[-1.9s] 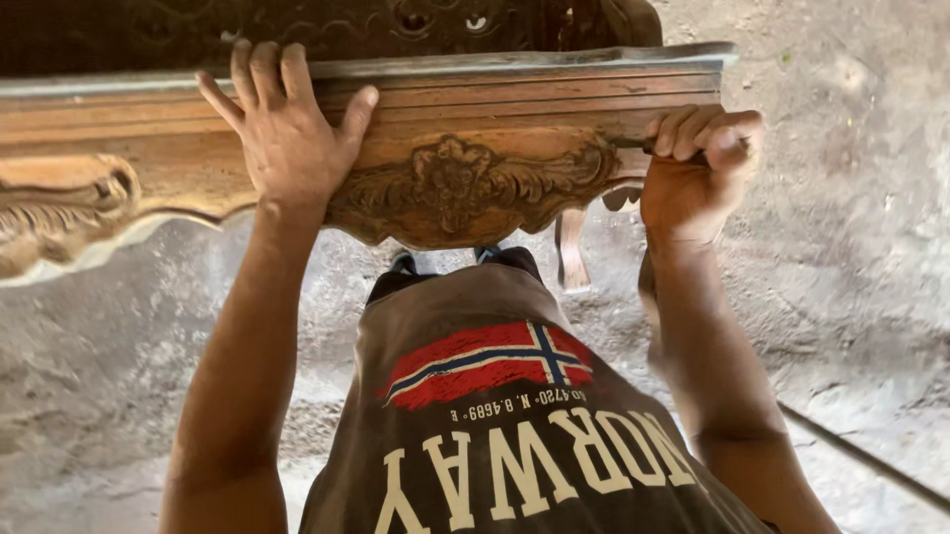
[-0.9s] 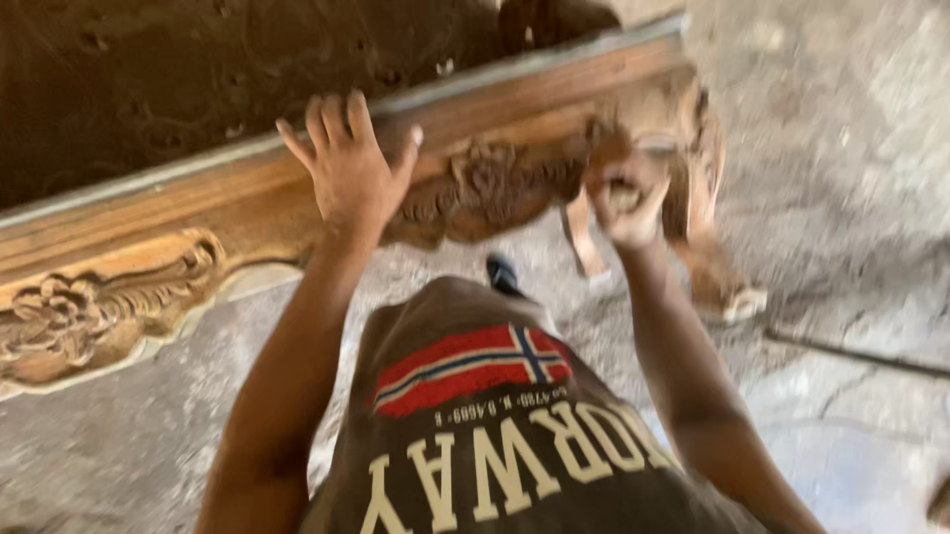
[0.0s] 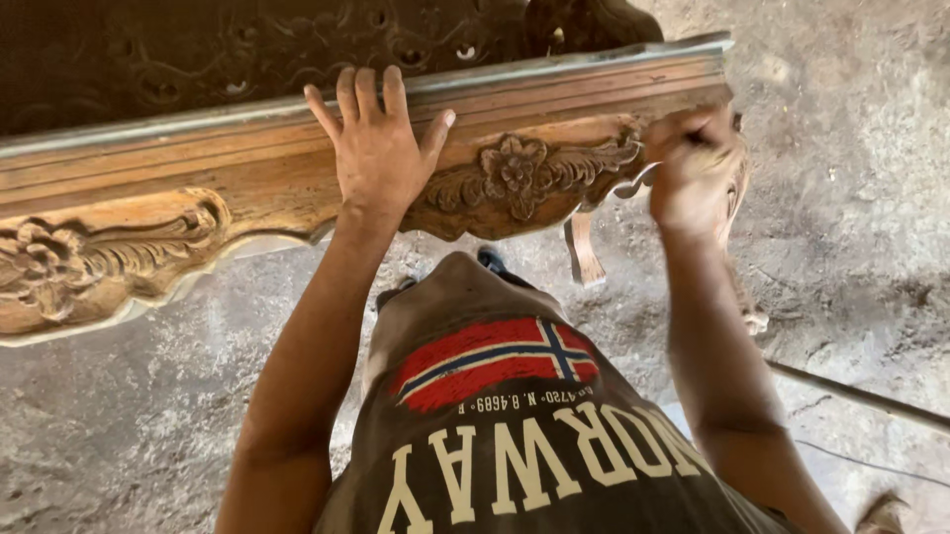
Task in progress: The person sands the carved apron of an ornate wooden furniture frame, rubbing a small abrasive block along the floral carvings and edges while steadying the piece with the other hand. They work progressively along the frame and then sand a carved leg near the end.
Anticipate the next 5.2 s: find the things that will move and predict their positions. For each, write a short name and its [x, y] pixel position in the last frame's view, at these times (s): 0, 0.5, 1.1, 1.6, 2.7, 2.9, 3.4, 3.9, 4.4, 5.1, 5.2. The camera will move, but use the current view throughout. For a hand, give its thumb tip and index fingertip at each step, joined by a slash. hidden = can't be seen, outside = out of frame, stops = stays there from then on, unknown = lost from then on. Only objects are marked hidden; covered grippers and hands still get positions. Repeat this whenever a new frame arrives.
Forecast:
wooden-handled scraping tool: [698, 139] [624, 157] [634, 142] [607, 111] [608, 92] [585, 132] [618, 89] [623, 85] [534, 79] [548, 66] [535, 58]
left hand: [449, 115]/[389, 71] [446, 114]/[387, 72] [451, 105]/[386, 66] [451, 105]/[379, 63] [446, 106]/[376, 64] [446, 108]/[375, 67] [450, 104]/[379, 64] [430, 89]/[374, 62] [423, 89]/[379, 66] [430, 89]/[379, 62] [432, 90]/[379, 66]
right hand: [668, 133]/[651, 150] [604, 143]/[600, 153] [578, 141]/[587, 152] [576, 131]/[586, 135] [575, 94]/[583, 105] [538, 119]/[555, 129] [611, 57]/[627, 84] [619, 46]/[634, 71] [536, 59]/[555, 77] [517, 33]/[533, 46] [518, 31]/[532, 43]

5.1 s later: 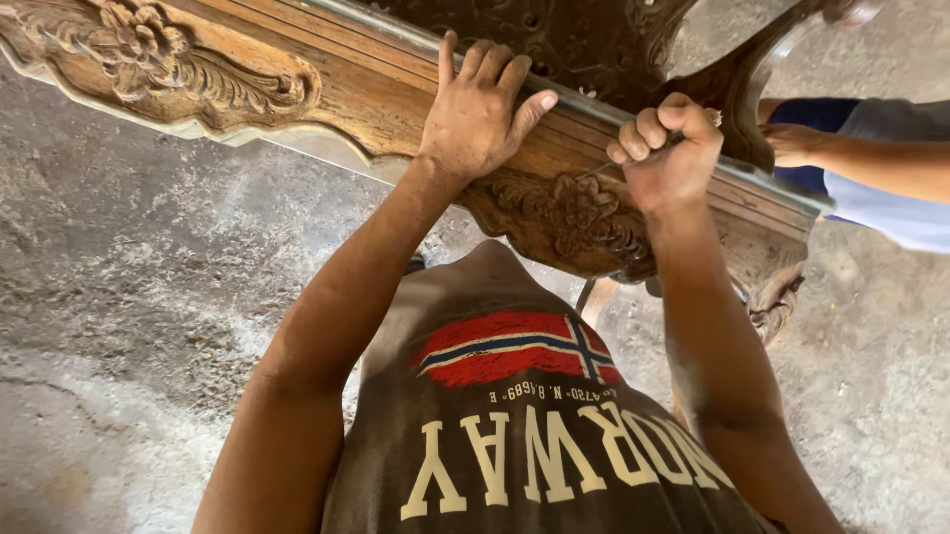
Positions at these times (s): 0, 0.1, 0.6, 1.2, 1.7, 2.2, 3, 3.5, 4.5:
wooden-handled scraping tool: [662, 141] [656, 127] [719, 166] [687, 250] [650, 235] [577, 309] [643, 318] [639, 379] [812, 308]
left hand: [551, 100]/[521, 54] [552, 102]/[518, 56] [546, 100]/[520, 56] [548, 117]/[523, 63] [569, 131]/[545, 71] [541, 200]/[551, 130] [476, 210]/[484, 153] [481, 212]/[490, 157] [539, 118]/[516, 60]
right hand: [653, 98]/[659, 116] [655, 96]/[661, 114] [696, 145]/[700, 169] [643, 242]/[649, 242] [638, 236]/[638, 223] [570, 302]/[579, 300] [612, 314]/[623, 310] [600, 355]/[617, 357] [763, 297]/[778, 293]

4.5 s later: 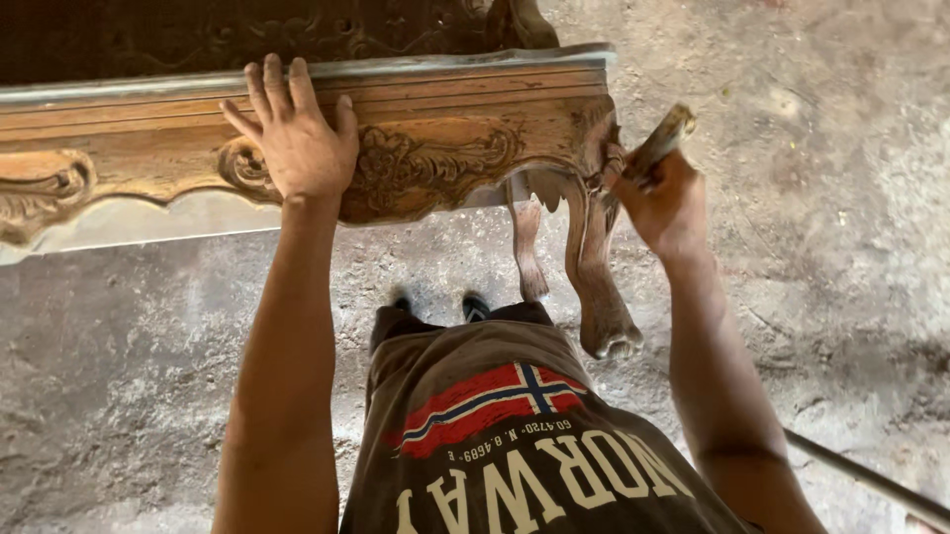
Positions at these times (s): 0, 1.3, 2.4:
wooden-handled scraping tool: [653, 150] [607, 35] [553, 63]
right hand: [609, 162]/[620, 151] [584, 92]/[591, 93] [522, 108]/[526, 105]

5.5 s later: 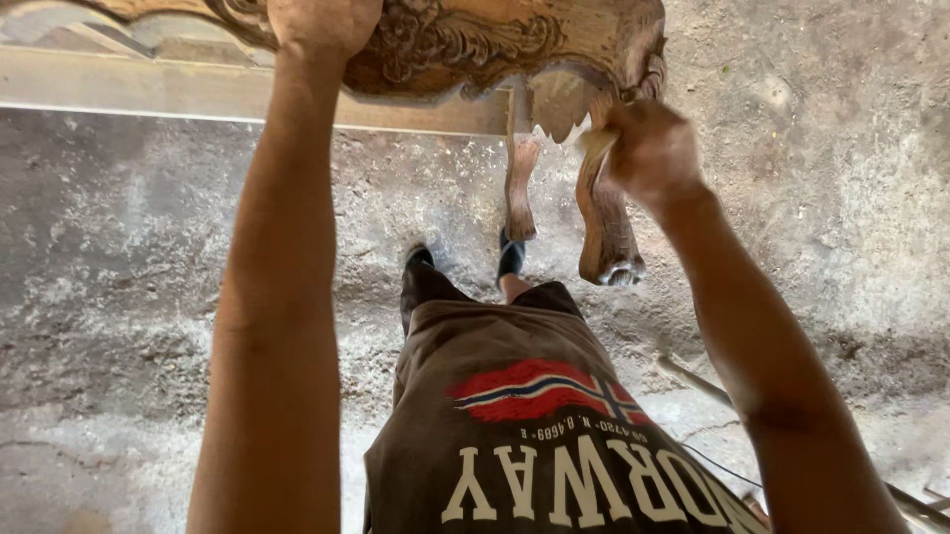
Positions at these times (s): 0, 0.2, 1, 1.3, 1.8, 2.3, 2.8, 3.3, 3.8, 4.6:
wooden-handled scraping tool: [606, 136] [610, 131] [538, 114] [555, 79] [578, 144] [650, 12] [590, 70] outside [566, 19] [545, 134]
right hand: [612, 129]/[615, 143] [601, 145]/[600, 142] [554, 112]/[553, 107] [553, 107]/[558, 107] [584, 151]/[585, 147] [623, 57]/[623, 48] [570, 107]/[582, 86] [574, 42]/[586, 22] [558, 65]/[570, 52] [552, 164]/[552, 142]

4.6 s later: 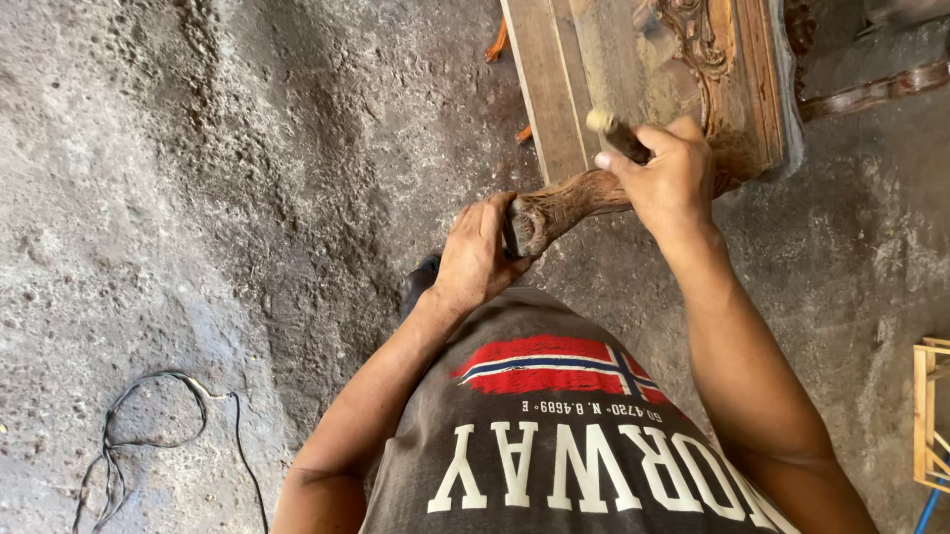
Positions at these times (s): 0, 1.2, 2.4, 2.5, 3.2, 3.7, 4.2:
wooden-handled scraping tool: [619, 138] [618, 102] [527, 108] [531, 114] [601, 193] [710, 163] [777, 152]
left hand: [525, 257]/[510, 192] [522, 258]/[507, 193] [517, 256]/[499, 196] [520, 258]/[502, 196] [541, 252]/[530, 191] [544, 250]/[536, 192] [536, 248]/[528, 191]
right hand: [590, 164]/[614, 149] [594, 155]/[599, 165] [564, 164]/[569, 163] [558, 174]/[564, 180] [610, 175]/[610, 187] [646, 177]/[653, 180] [704, 164]/[714, 164]

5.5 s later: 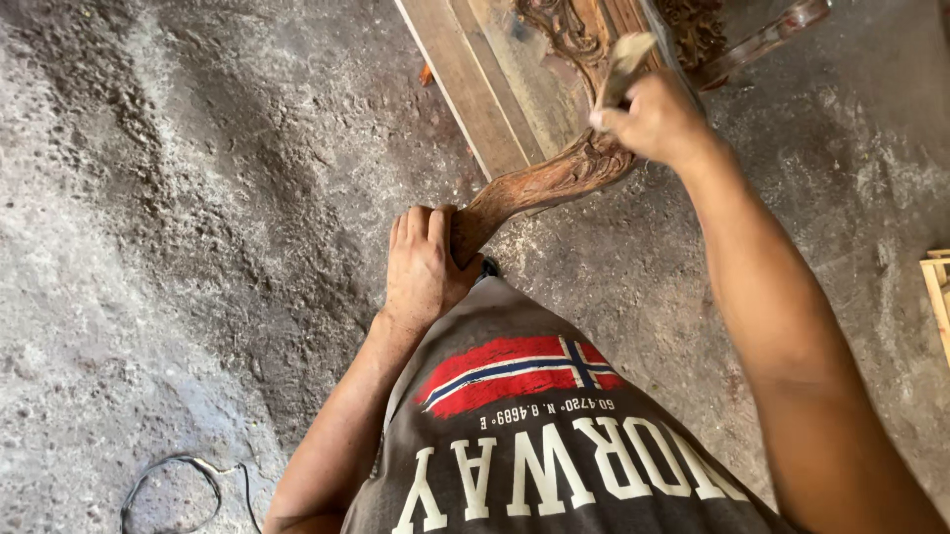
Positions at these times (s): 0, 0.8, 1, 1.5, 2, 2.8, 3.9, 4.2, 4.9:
wooden-handled scraping tool: [619, 77] [600, 131] [664, 105] [679, 127] [699, 117] [679, 121] [635, 175] [583, 193] [566, 156]
right hand: [599, 112]/[618, 126] [599, 127]/[605, 124] [610, 128]/[617, 131] [625, 135]/[633, 141] [627, 134]/[634, 138] [605, 141]/[612, 151] [591, 146]/[590, 157] [568, 160]/[581, 168] [584, 126]/[584, 147]

